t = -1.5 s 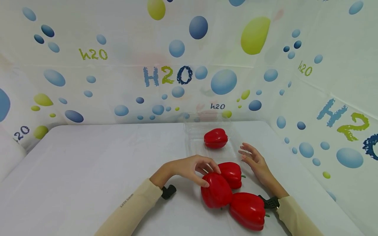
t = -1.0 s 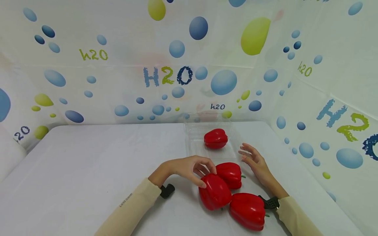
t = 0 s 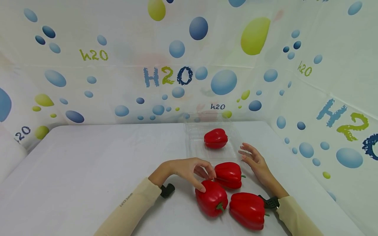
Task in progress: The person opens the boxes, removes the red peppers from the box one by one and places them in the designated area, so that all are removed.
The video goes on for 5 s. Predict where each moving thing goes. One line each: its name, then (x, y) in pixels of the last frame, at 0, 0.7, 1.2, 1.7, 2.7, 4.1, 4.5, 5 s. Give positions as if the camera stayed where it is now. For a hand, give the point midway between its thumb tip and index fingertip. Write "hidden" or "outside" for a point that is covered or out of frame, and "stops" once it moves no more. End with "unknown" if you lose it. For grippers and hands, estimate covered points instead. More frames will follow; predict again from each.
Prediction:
left hand: (205, 183) (206, 182) (207, 178) (208, 175) (208, 169) (205, 150) (204, 146) (204, 142)

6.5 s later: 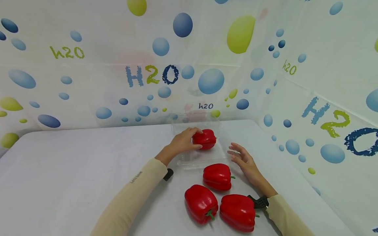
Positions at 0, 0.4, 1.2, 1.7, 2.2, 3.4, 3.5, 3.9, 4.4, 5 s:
red bell pepper: (204, 139) (205, 139) (205, 141) (205, 142) (207, 144) (207, 145) (206, 145) (208, 148) (209, 149) (206, 150)
left hand: (197, 141) (196, 139) (197, 140) (198, 141) (199, 142) (198, 144) (198, 144) (199, 147) (200, 149) (196, 150)

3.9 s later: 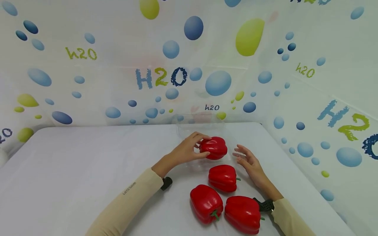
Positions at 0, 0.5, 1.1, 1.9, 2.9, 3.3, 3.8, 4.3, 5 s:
red bell pepper: (213, 148) (215, 150) (211, 150) (209, 151) (207, 157) (201, 158) (197, 161) (192, 162) (184, 162)
left hand: (205, 147) (206, 149) (202, 150) (198, 152) (196, 158) (190, 159) (186, 161) (181, 162) (171, 159)

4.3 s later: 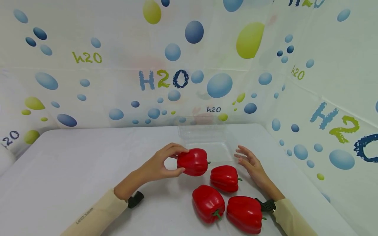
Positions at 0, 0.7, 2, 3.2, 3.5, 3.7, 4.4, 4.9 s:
red bell pepper: (193, 162) (185, 161) (180, 173) (180, 182) (181, 182) (180, 182) (180, 183) (176, 183)
left hand: (182, 162) (172, 158) (169, 166) (169, 175) (169, 175) (169, 176) (168, 176) (169, 171)

